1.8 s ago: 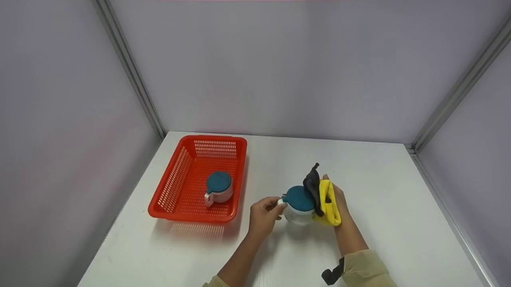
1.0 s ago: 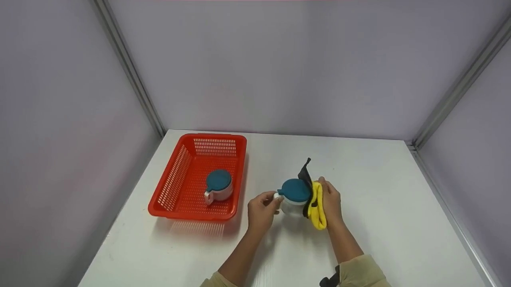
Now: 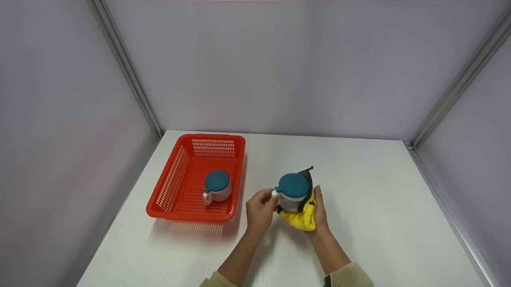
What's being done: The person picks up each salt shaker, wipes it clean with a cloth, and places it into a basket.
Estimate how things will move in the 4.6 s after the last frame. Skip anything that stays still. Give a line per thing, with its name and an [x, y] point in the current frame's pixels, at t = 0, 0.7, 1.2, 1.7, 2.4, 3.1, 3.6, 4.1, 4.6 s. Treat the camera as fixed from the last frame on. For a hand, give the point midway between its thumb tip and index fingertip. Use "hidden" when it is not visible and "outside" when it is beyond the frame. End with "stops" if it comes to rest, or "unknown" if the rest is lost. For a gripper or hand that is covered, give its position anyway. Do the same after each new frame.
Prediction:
white salt shaker with teal lid: [293, 192] [295, 193] [296, 195] [299, 195] [297, 200] stops
yellow and gray cloth: [303, 213] [305, 216] [304, 217] [307, 218] [307, 224] [307, 224] [308, 220] [311, 216] [312, 217]
left hand: [277, 193] [279, 194] [284, 198] [283, 198] [280, 198] [280, 199] [282, 199] [284, 209] [283, 212]
right hand: [305, 185] [309, 194] [304, 191] [306, 191] [306, 194] stops

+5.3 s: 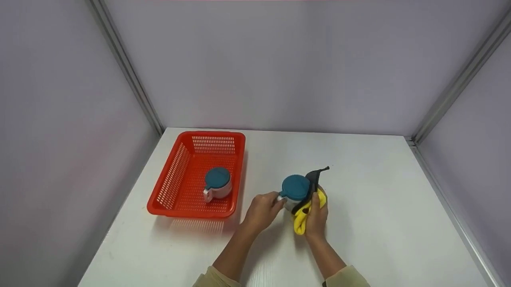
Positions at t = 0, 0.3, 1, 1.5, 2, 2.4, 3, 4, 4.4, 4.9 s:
white salt shaker with teal lid: [295, 192] [292, 189] [290, 184] [284, 180] stops
yellow and gray cloth: [308, 203] [304, 201] [299, 200] [294, 198] [289, 200] [282, 204] [282, 203] [279, 208] [279, 208] [283, 203]
left hand: [283, 203] [282, 202] [279, 201] [276, 198] [274, 196] [272, 196] stops
right hand: [315, 189] [309, 190] [298, 194] [288, 201] [283, 204] [280, 209] [279, 207] [278, 211] [279, 212] [283, 207]

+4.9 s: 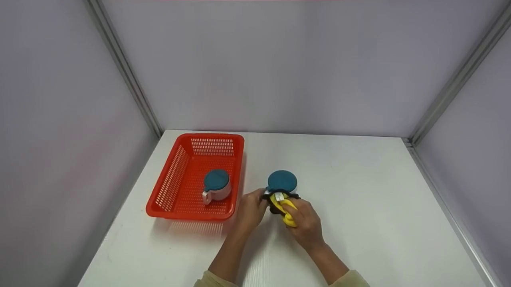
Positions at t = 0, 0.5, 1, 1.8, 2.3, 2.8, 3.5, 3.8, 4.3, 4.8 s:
yellow and gray cloth: [282, 205] [279, 208] [278, 211] [290, 205] [286, 209] [299, 209] [303, 203] [301, 203] [295, 207] [290, 209]
right hand: [282, 208] [279, 212] [280, 215] [289, 208] [286, 213] [297, 203] [303, 193] [300, 194] [293, 198] [287, 203]

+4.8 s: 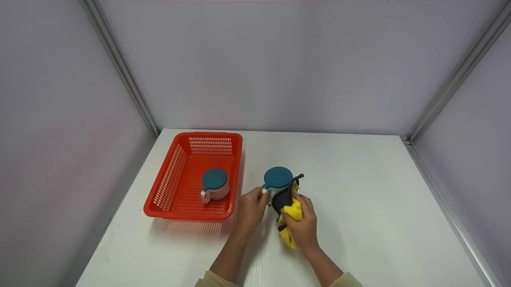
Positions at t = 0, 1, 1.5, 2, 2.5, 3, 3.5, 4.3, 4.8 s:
white salt shaker with teal lid: [277, 183] [283, 186] [287, 192] [290, 194] [293, 198] [294, 201] [295, 201] [294, 194] [290, 191]
yellow and gray cloth: [289, 208] [301, 203] [305, 203] [306, 210] [309, 216] [310, 221] [310, 218] [310, 202] [306, 200]
left hand: [269, 193] [272, 196] [275, 198] [276, 198] stops
right hand: [286, 202] [301, 193] [305, 192] [304, 194] [307, 195] [307, 196] [307, 195] [311, 191] [311, 188]

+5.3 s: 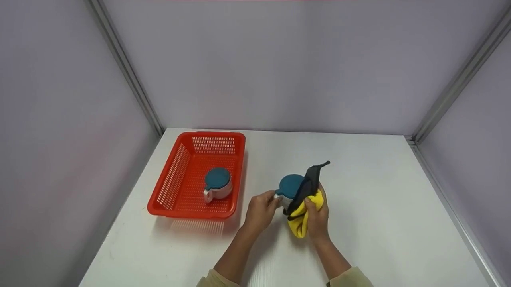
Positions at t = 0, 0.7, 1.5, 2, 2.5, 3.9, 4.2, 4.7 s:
white salt shaker with teal lid: [291, 191] [297, 199] [291, 196] [274, 185] [237, 170] [187, 175] [187, 178] [187, 181]
yellow and gray cloth: [305, 203] [314, 211] [331, 210] [337, 206] stops
left hand: [281, 198] [282, 201] [276, 197] [258, 189] [221, 176] [172, 180] [173, 181] [175, 185]
right hand: [312, 190] [323, 188] [333, 188] [336, 201] [329, 204] stops

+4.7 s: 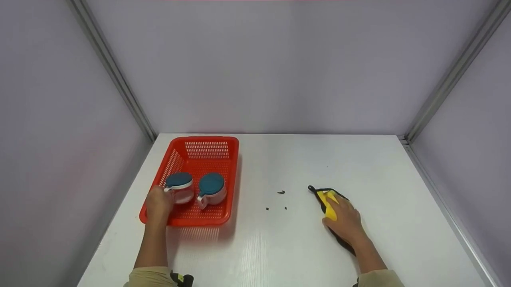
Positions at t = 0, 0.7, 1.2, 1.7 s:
left hand: [168, 192] [177, 200] [177, 198] [174, 192]

